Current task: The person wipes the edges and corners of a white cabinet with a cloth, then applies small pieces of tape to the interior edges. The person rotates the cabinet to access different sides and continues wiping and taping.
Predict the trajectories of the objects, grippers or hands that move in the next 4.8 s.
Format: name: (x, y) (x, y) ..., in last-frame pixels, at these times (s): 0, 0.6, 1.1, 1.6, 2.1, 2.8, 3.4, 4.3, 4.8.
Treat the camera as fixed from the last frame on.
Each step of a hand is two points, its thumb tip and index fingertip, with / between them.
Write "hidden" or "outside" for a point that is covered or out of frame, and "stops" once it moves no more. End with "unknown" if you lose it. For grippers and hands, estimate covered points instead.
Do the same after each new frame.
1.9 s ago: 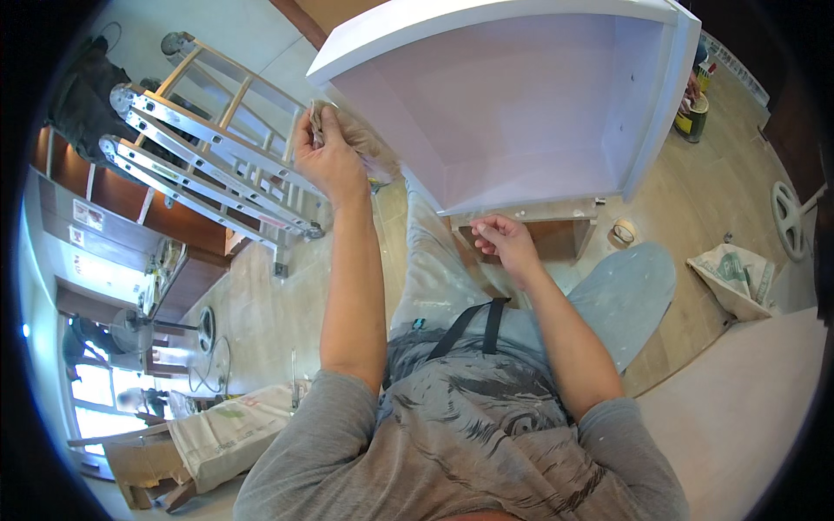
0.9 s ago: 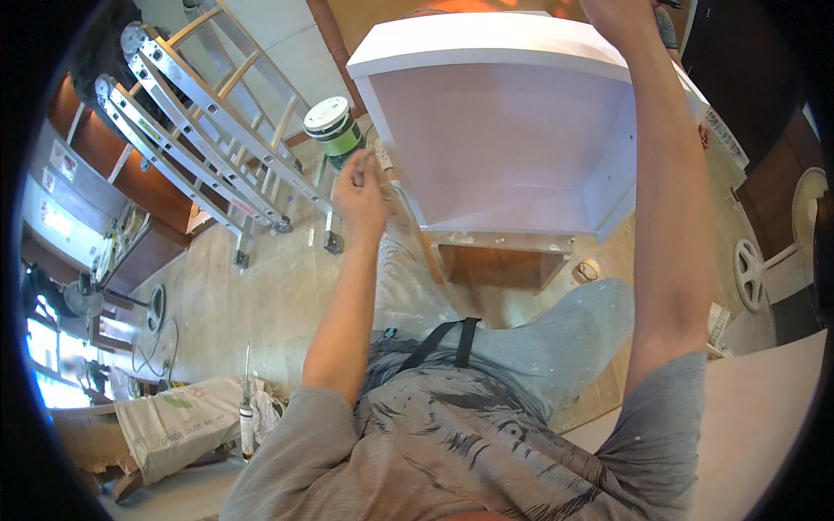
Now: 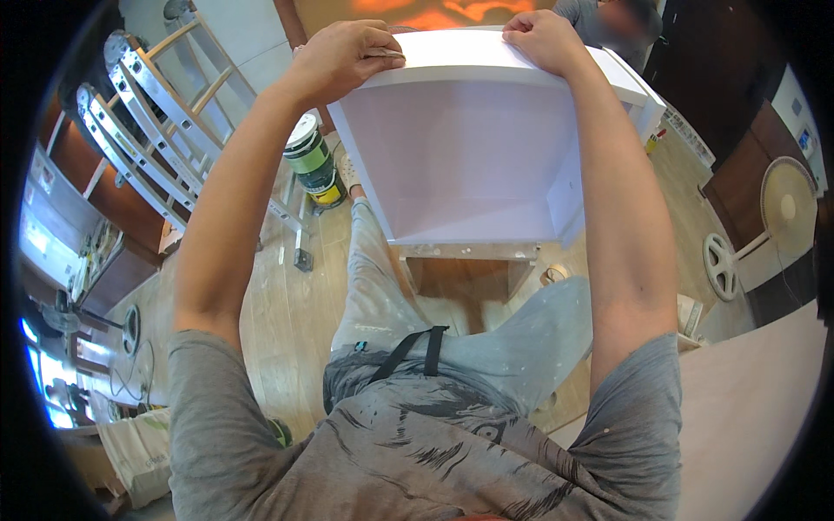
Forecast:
crumpled beige cloth: (352, 55) (381, 50) (284, 60) (366, 50) (381, 43) (364, 57) (347, 48) (494, 58) (552, 50)
left hand: (398, 59)/(392, 55) (488, 70)/(486, 68) (382, 71)/(377, 74) (464, 67)/(463, 69) (480, 70)/(474, 71) (458, 71)/(460, 73) (462, 9)/(449, 6) (511, 73)/(521, 64) (634, 95)/(633, 87)
right hand: (507, 36)/(511, 36) (508, 37)/(513, 37) (510, 39)/(508, 37) (520, 31)/(513, 29) (510, 32)/(504, 30) (509, 36)/(504, 35) (520, 37)/(512, 34) (654, 149)/(658, 140) (598, 182)/(601, 176)

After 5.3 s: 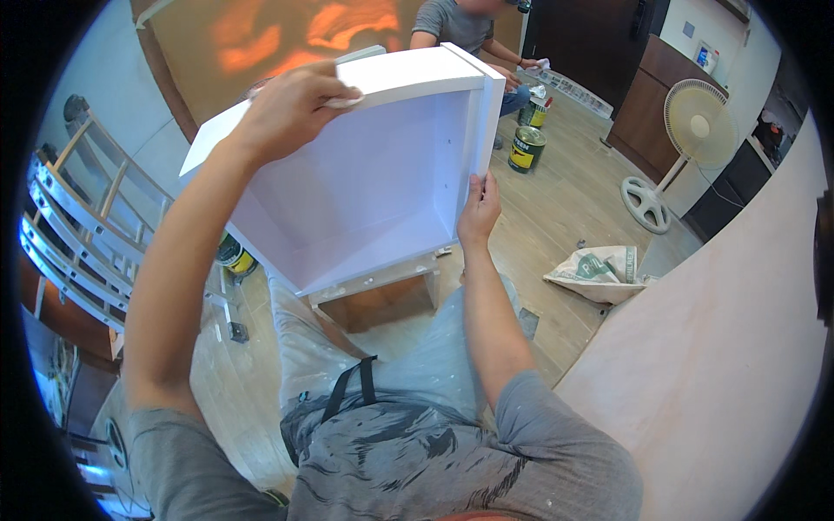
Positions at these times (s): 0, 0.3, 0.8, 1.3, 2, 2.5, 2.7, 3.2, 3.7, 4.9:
crumpled beige cloth: (332, 102) (241, 140) (191, 166) (216, 153) (185, 177) (210, 143) (122, 242) (149, 211) (222, 262) (226, 260)
left hand: (344, 105)/(353, 92) (246, 142)/(259, 125) (196, 171)/(208, 154) (224, 157)/(236, 141) (193, 176)/(203, 164) (288, 130)/(299, 119) (179, 194)/(184, 187) (117, 168)/(130, 163) (191, 236)/(204, 230) (194, 231)/(207, 227)
right hand: (474, 175)/(479, 168) (469, 177)/(477, 169) (470, 178)/(478, 167) (472, 178)/(480, 166) (476, 178)/(481, 166) (477, 177)/(478, 167) (491, 178)/(501, 164) (336, 108)/(369, 77) (276, 150)/(271, 111) (300, 134)/(299, 126)

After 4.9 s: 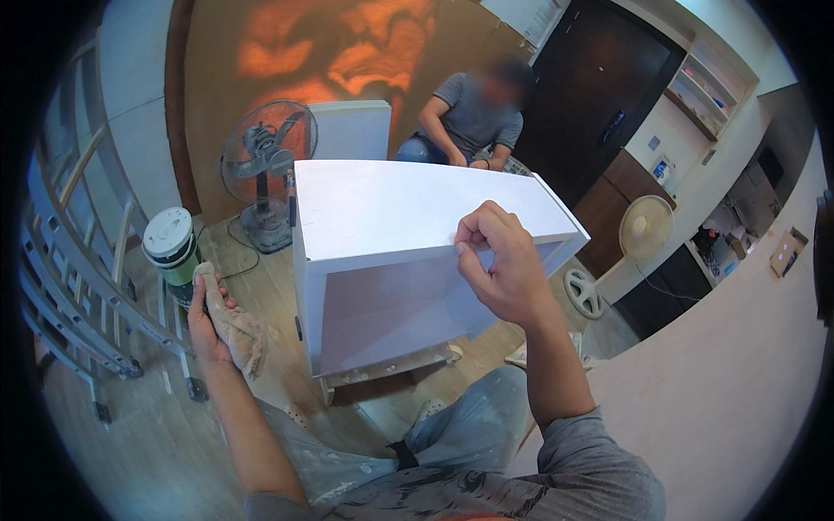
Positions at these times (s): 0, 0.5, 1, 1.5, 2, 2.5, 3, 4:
crumpled beige cloth: (235, 326) (234, 327) (235, 327) (245, 324) (236, 319) (299, 320) (307, 286) (290, 324)
left hand: (194, 277)/(210, 274) (193, 276)/(211, 274) (197, 279)/(210, 275) (209, 273)/(221, 268) (211, 279)/(212, 268) (308, 305)/(298, 303) (311, 275)/(315, 261) (283, 292)/(275, 268)
right hand: (462, 250)/(465, 241) (449, 250)/(452, 247) (459, 247)/(463, 240) (346, 309)/(333, 255) (332, 194)/(322, 159) (333, 174)/(321, 153) (327, 178)/(327, 177) (324, 189)/(325, 186)

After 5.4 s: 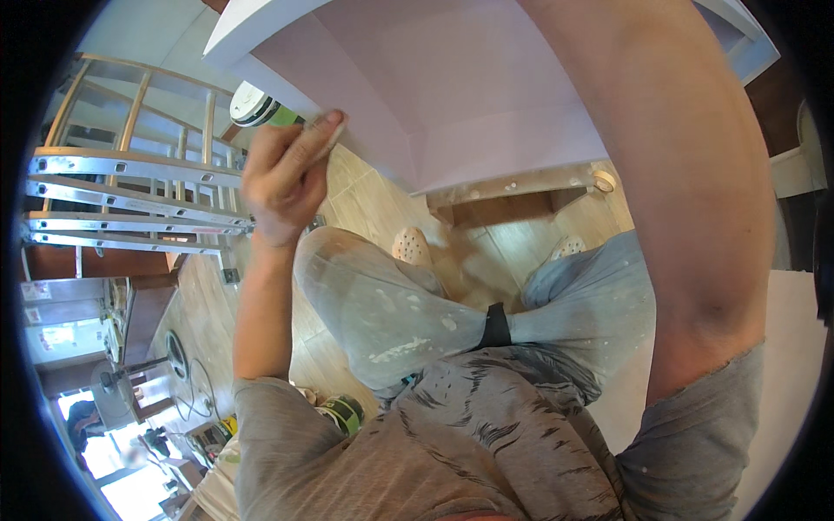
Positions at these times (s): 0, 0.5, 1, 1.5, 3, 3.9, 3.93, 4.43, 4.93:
crumpled beige cloth: (326, 143) (329, 145) (328, 208) (381, 251) (379, 129) (385, 169) (380, 162) (374, 155) (379, 149)
left hand: (319, 138)/(334, 114) (335, 138)/(337, 114) (246, 154)/(275, 128) (367, 229)/(356, 211) (236, 35)/(273, 5) (234, 44)/(269, 12) (235, 44)/(270, 11) (226, 39)/(264, 4) (226, 40)/(267, 5)

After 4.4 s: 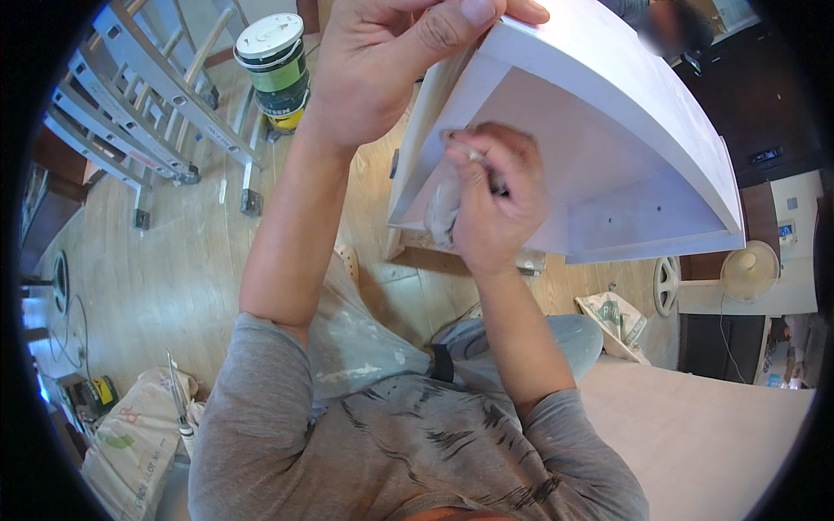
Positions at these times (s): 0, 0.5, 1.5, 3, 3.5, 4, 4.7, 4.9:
crumpled beige cloth: (447, 202) (443, 193) (412, 232) (406, 269) (449, 266) (536, 294) (538, 292) (497, 291)
left hand: (479, 8)/(515, 12) (475, 7)/(514, 15) (491, 9)/(529, 12) outside unknown
right hand: (447, 154)/(453, 139) (432, 180)/(435, 165) (413, 221)/(405, 209) (407, 238)/(406, 222) (451, 247)/(446, 237) (552, 255)/(550, 256) (558, 253)/(557, 250) (514, 256)/(517, 240)

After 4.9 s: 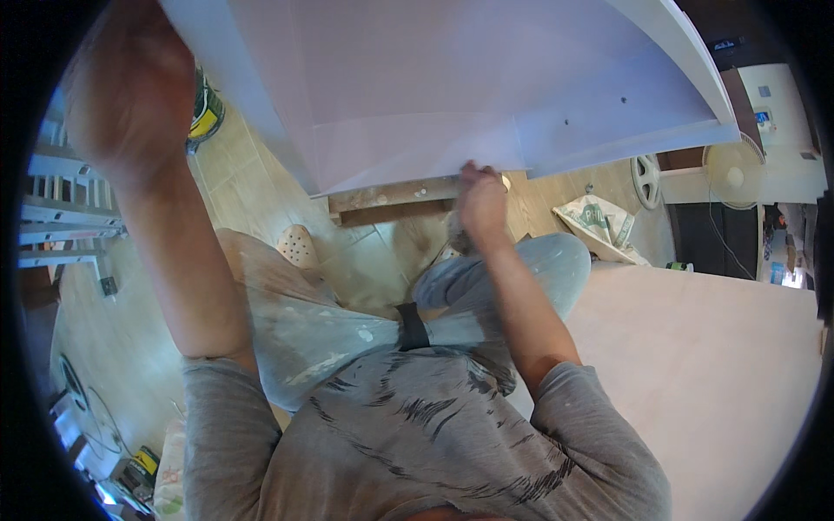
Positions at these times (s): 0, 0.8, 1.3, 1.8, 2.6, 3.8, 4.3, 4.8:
crumpled beige cloth: (459, 227) (348, 222) (372, 234) (209, 182) (310, 181) (331, 194) (314, 190) (282, 208)
right hand: (467, 184)/(466, 166) (340, 182)/(332, 170) (365, 190)/(359, 178) (230, 63)/outside (285, 146)/(290, 111) (304, 116)/(330, 103) (301, 110)/(329, 120) (268, 107)/(291, 103)

